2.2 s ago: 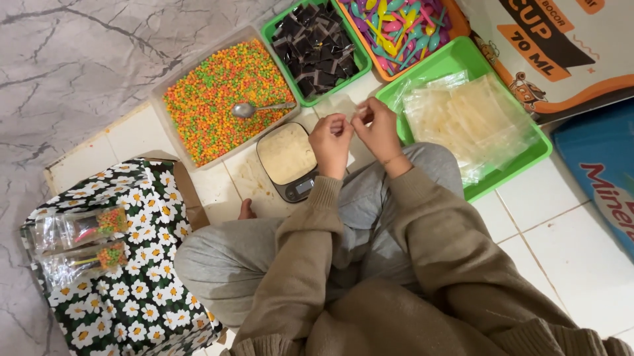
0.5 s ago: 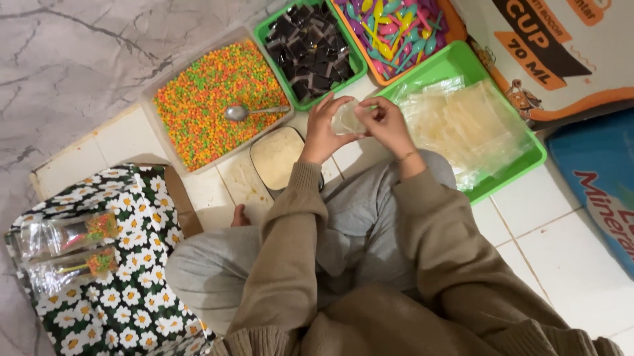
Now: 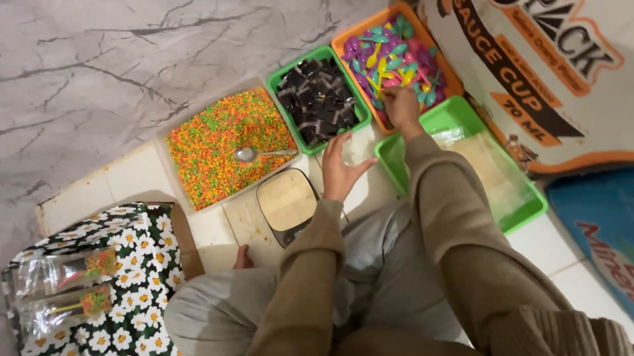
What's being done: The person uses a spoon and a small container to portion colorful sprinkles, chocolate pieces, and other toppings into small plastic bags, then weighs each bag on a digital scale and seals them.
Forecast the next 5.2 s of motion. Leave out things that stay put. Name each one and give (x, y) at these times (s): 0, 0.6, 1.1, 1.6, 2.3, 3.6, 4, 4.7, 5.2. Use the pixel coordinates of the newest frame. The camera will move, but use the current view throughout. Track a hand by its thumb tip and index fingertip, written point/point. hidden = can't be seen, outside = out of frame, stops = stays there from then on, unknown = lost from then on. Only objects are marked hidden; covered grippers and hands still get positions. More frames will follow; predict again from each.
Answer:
clear plastic zip bag: (358, 147) (357, 147) (355, 153) (358, 156) (348, 151) (174, 165) (161, 164) (151, 168) (159, 167)
yellow plastic spoon: hidden (400, 79) (367, 142) (374, 152) (348, 161) (173, 168) (161, 166) (151, 171) (155, 171)
left hand: (379, 163)/(353, 133) (378, 160)/(349, 131) (374, 162)/(347, 136) (370, 166)/(355, 138) (359, 165)/(338, 139) (185, 158)/(167, 162) (177, 158)/(151, 163) (167, 160)/(140, 167) (178, 162)/(143, 166)
right hand: (385, 99)/(383, 92) (390, 89)/(394, 87) (365, 147)/(363, 141) (358, 159)/(356, 148) (360, 144)/(359, 146) (284, 156)/(280, 148) (286, 151)/(287, 148) (250, 150)/(255, 158) (259, 138)/(258, 147)

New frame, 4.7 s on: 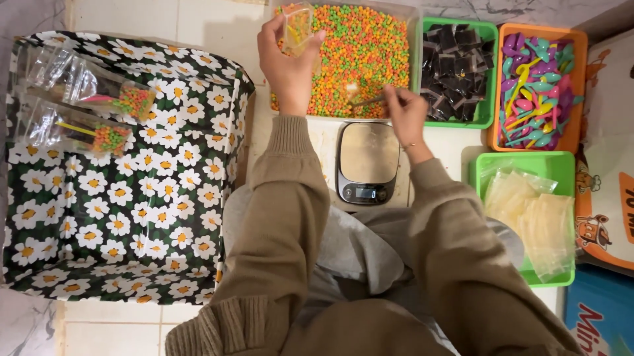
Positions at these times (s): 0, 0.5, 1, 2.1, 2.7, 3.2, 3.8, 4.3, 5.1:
clear plastic zip bag: (297, 29) (303, 35) (323, 48) (319, 45) (316, 40) (323, 45) (329, 43) (320, 39) (316, 39)
yellow plastic spoon: (294, 33) (296, 36) (318, 43) (318, 45) (315, 39) (321, 44) (327, 41) (320, 37) (317, 38)
metal spoon: (369, 101) (365, 93) (397, 40) (374, 78) (370, 84) (387, 40) (356, 33) (371, 81) (381, 71)
left hand: (321, 35)/(287, 18) (324, 45)/(290, 20) (340, 60)/(316, 33) (334, 48)/(316, 39) (333, 53)/(305, 21) (337, 60)/(313, 29) (344, 59)/(320, 32) (331, 41)/(316, 42) (334, 50)/(305, 25)
right hand: (386, 87)/(380, 97) (403, 81)/(391, 88) (459, 28)/(441, 38) (403, 68)/(395, 77) (410, 78)/(400, 85) (451, 32)/(433, 39) (391, 37)/(388, 32) (399, 76)/(390, 80) (429, 68)/(415, 74)

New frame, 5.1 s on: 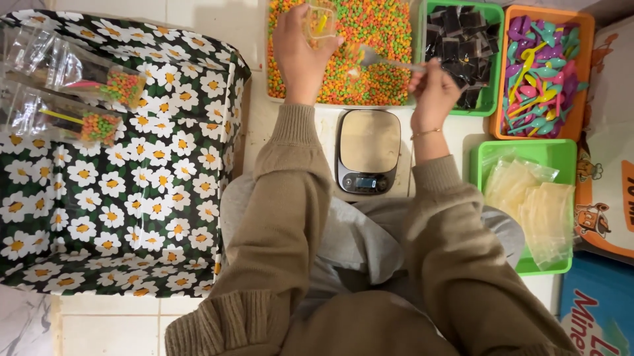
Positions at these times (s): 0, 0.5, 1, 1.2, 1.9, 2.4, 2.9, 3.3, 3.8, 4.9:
clear plastic zip bag: (321, 24) (330, 31) (327, 30) (324, 30) (316, 25) (327, 33) (332, 28) (332, 32) (381, 52) (382, 147)
yellow plastic spoon: (322, 23) (330, 31) (328, 29) (318, 29) (314, 23) (324, 31) (328, 27) (329, 30) (379, 51) (393, 145)
metal spoon: (387, 62) (385, 11) (388, 18) (386, 55) (363, 88) (397, 29) (390, 25) (378, 86) hidden (403, 97)
left hand: (338, 37)/(309, 8) (347, 48)/(319, 12) (344, 39)/(320, 21) (336, 29)/(319, 29) (338, 34)/(307, 10) (344, 50)/(316, 14) (349, 48)/(321, 11) (348, 42)/(326, 30) (381, 71)/(381, 29) (357, 151)/(354, 139)
right hand: (436, 61)/(421, 66) (453, 3)/(430, 12) (441, 27)/(427, 24) (429, 53)/(414, 57) (397, 81)/(384, 87) (463, 32)/(441, 36) (438, 40)/(425, 35) (414, 87)/(405, 95) (377, 81)/(388, 60) (404, 155)/(404, 150)

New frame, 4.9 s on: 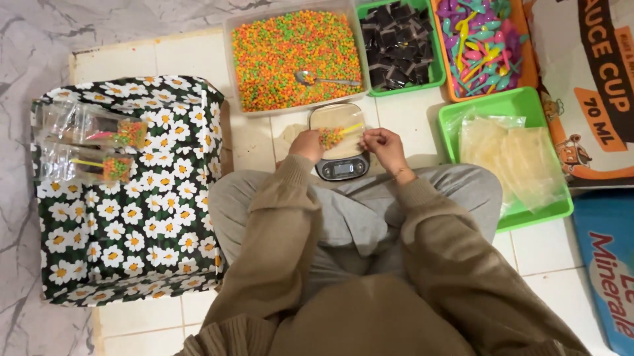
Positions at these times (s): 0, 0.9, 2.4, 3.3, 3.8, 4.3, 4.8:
clear plastic zip bag: (340, 133) (337, 137) (337, 137) (337, 137) (338, 137) (340, 136) (370, 120)
yellow plastic spoon: (349, 130) (347, 134) (347, 134) (347, 134) (348, 134) (350, 135) (377, 116)
left hand: (321, 145)/(318, 136) (299, 143)/(299, 138) (300, 131)/(306, 135) (303, 134)/(307, 134) (303, 134)/(308, 136) (307, 137)/(311, 138) (370, 153)/(354, 104)
right hand: (364, 136)/(364, 132) (430, 130)/(430, 126) (436, 127)/(430, 126) (404, 128)/(408, 131) (368, 142)/(372, 135) (365, 143)/(367, 140) (387, 127)/(385, 123)

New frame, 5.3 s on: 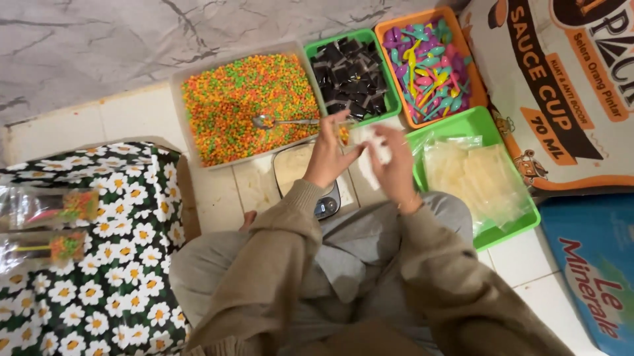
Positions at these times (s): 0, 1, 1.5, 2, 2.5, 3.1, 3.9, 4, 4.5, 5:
clear plastic zip bag: (349, 134) (310, 92) (322, 100) (329, 103) (328, 102) (332, 110) (335, 104) (334, 102) (334, 100) (331, 97)
yellow plastic spoon: (345, 133) (316, 100) (323, 107) (334, 116) (331, 111) (336, 117) (338, 113) stops
dark chocolate sachet: hidden (346, 63) (357, 99) (347, 112) (334, 115) (335, 124) stops
left hand: (365, 145)/(342, 113) (352, 123)/(322, 94) (356, 127)/(329, 95) (356, 138)/(341, 103) (351, 134)/(333, 99) (338, 117)/(337, 111) (338, 118)/(338, 114) (338, 116)/(338, 113) stops
right hand: (366, 141)/(371, 130) (346, 70)/(348, 58) (363, 102)/(369, 96) (347, 126)/(344, 123) (340, 133)/(341, 115) (347, 125)/(349, 115) (347, 118)/(352, 108) (347, 117)/(353, 101) (346, 118)/(351, 106) (344, 118)/(347, 105)

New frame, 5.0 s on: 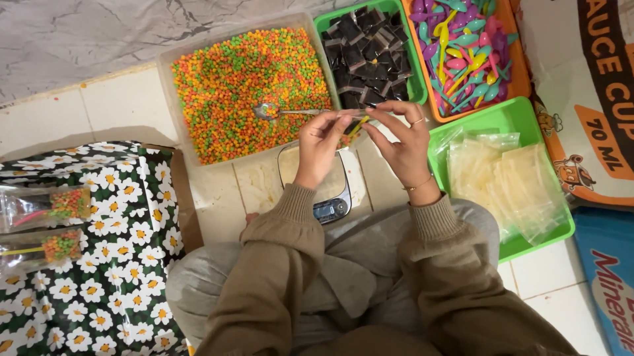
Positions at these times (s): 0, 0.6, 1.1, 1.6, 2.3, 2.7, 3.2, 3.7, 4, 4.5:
yellow plastic spoon: (358, 126) (356, 124) (355, 125) (359, 125) (350, 138) (345, 145) (354, 132) (354, 135) (354, 136) hidden
left hand: (350, 118)/(352, 115) (349, 118)/(351, 115) (349, 118)/(350, 116) (348, 117)/(350, 113) (347, 120)/(348, 117) (348, 122)/(351, 119) (334, 112)/(337, 110) (350, 122)/(350, 116) (350, 124)/(352, 118) (353, 123)/(354, 120)
right hand: (362, 124)/(367, 111) (360, 123)/(365, 108) (357, 123)/(366, 112) (351, 126)/(359, 118) (356, 132)/(364, 134) (366, 137)/(365, 137) (360, 121)/(369, 105) (358, 123)/(362, 114) stops

